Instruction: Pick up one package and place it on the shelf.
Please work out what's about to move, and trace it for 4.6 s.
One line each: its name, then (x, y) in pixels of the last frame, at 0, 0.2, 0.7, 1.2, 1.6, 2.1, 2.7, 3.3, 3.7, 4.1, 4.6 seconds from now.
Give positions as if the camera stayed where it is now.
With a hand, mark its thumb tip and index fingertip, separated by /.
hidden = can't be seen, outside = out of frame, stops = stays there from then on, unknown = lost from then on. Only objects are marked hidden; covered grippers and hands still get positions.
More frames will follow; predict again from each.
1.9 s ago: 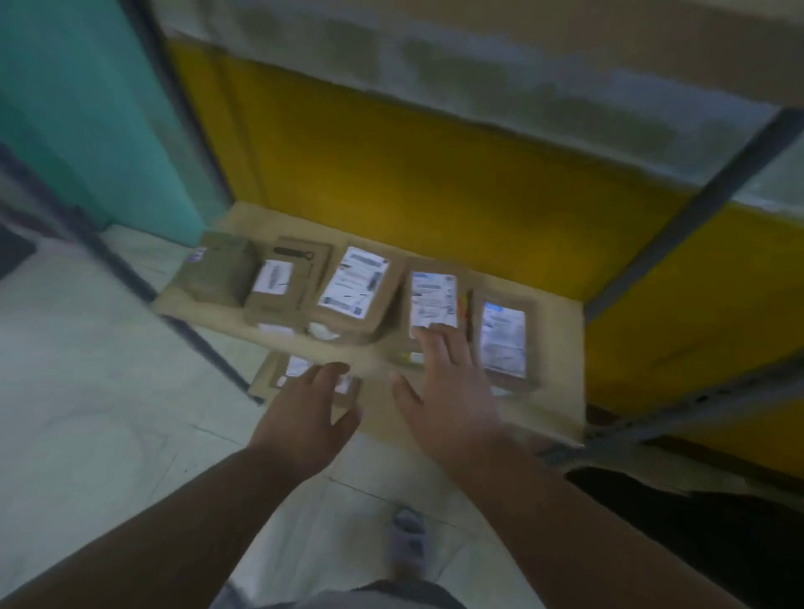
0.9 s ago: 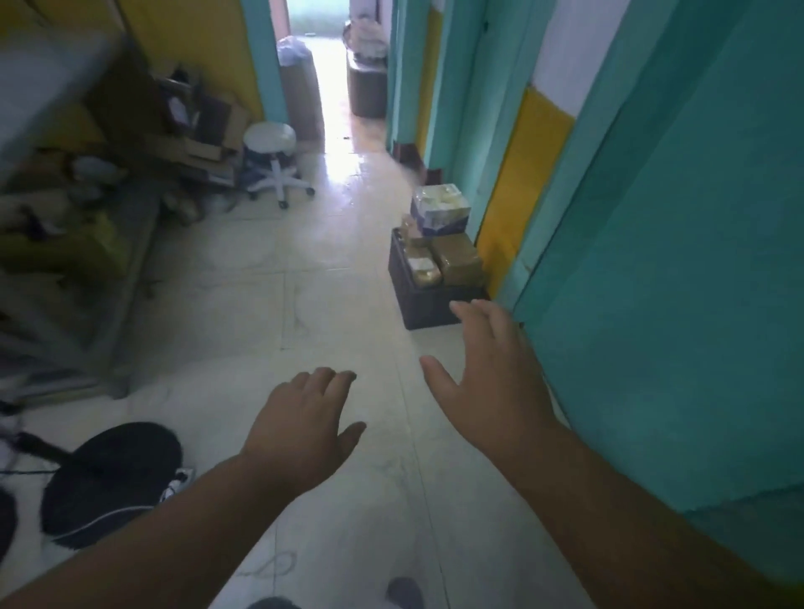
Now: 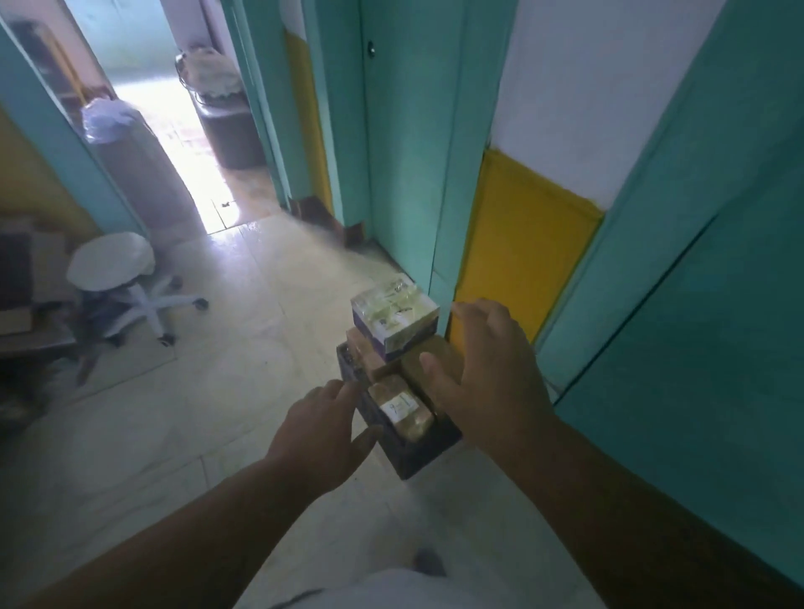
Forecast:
small taped brown parcel marked 1-6: (401, 408) (401, 408) (401, 408) (401, 408) (399, 403) (383, 345) (381, 213) (543, 397) hidden hidden hidden
left hand: (385, 421)/(370, 378) (371, 336)/(366, 309) (359, 321)/(364, 312) (374, 388)/(372, 381) (381, 389)/(378, 393) (357, 332)/(368, 334) (365, 199)/(388, 206) (527, 351)/(573, 335) unknown
right hand: (425, 349)/(452, 302) (396, 276)/(423, 241) (391, 283)/(420, 276) (404, 407)/(424, 405) (408, 415)/(430, 410) (402, 351)/(436, 345) (380, 234)/(426, 209) (470, 455)/(611, 462) unknown

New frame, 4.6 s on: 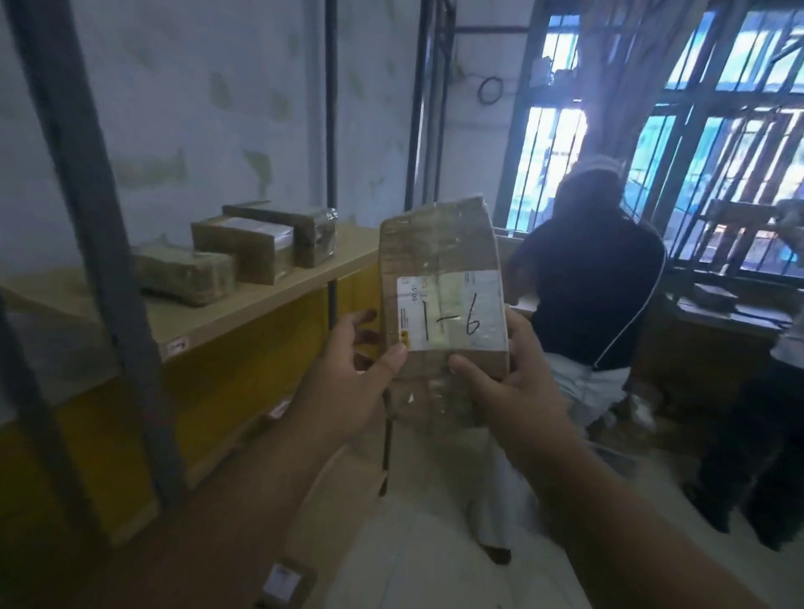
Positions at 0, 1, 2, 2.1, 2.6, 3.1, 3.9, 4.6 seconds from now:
small taped brown parcel marked 1-6: (443, 311) (399, 198) (387, 209) (393, 206) (418, 208) hidden hidden hidden
left hand: (401, 338)/(384, 307) (398, 240)/(385, 204) (360, 225)/(346, 214) (365, 226)/(351, 215) (358, 322)/(338, 306) unknown
right hand: (454, 362)/(483, 303) (388, 211)/(385, 204) (365, 226)/(350, 215) (368, 219)/(353, 201) (389, 240)/(363, 206) unknown

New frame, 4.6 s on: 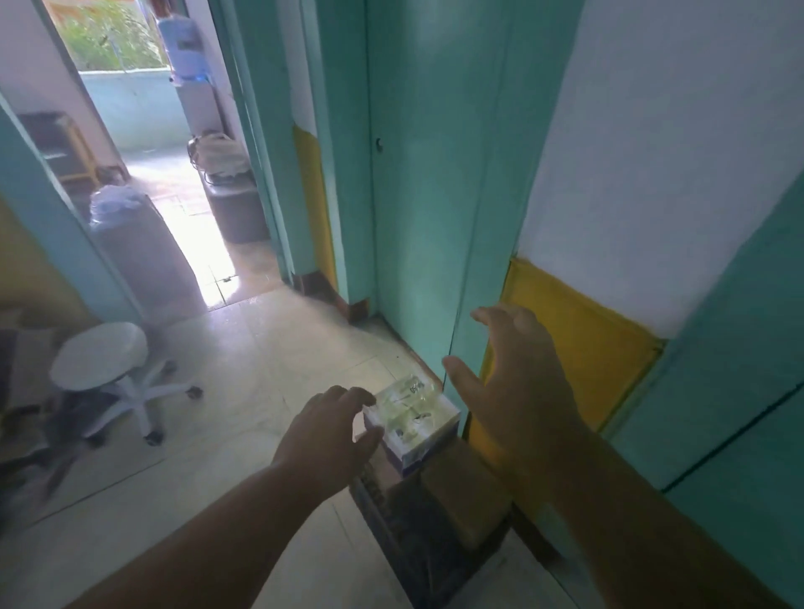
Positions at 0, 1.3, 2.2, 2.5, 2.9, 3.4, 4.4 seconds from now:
white and green box marked 1-8: (412, 421) (410, 408) (442, 420) outside hidden hidden hidden
left hand: (385, 422)/(378, 393) (378, 404)/(383, 393) (393, 397)/(418, 361) outside unknown
right hand: (447, 360)/(473, 316) (408, 416)/(436, 411) (433, 448)/(495, 473) outside unknown

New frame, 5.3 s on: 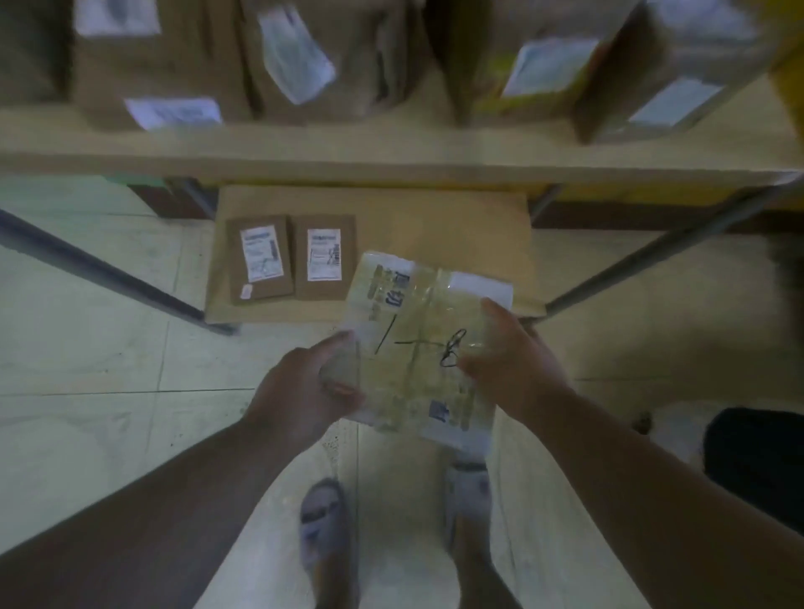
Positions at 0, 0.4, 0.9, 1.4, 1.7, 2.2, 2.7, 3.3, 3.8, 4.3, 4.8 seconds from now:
white and green box marked 1-8: (421, 349) (432, 258) (407, 233) stops
left hand: (370, 398)/(357, 332) (398, 296)/(385, 257) (383, 267)/(365, 242) outside/(24, 598) unknown
right hand: (465, 357)/(478, 305) (459, 256)/(469, 226) (441, 237)/(448, 217) (162, 498)/(173, 411) unknown

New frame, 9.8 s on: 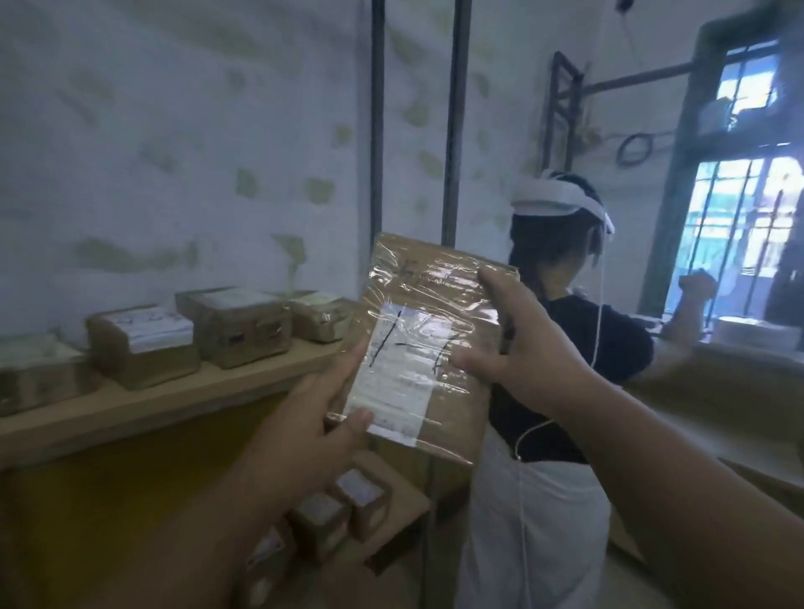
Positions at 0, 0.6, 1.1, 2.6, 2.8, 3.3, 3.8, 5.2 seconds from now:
wide glossy brown box marked 1-6: (421, 348) (418, 297) (416, 282) (392, 294) (392, 294) hidden hidden hidden
left hand: (372, 406)/(370, 333) (384, 345)/(385, 275) (398, 297)/(388, 260) (370, 307)/(354, 291) (262, 357)/(232, 340) unknown
right hand: (451, 356)/(477, 269) (445, 285)/(456, 241) (429, 269)/(429, 247) (376, 282)/(374, 258) (274, 303)/(269, 264) unknown

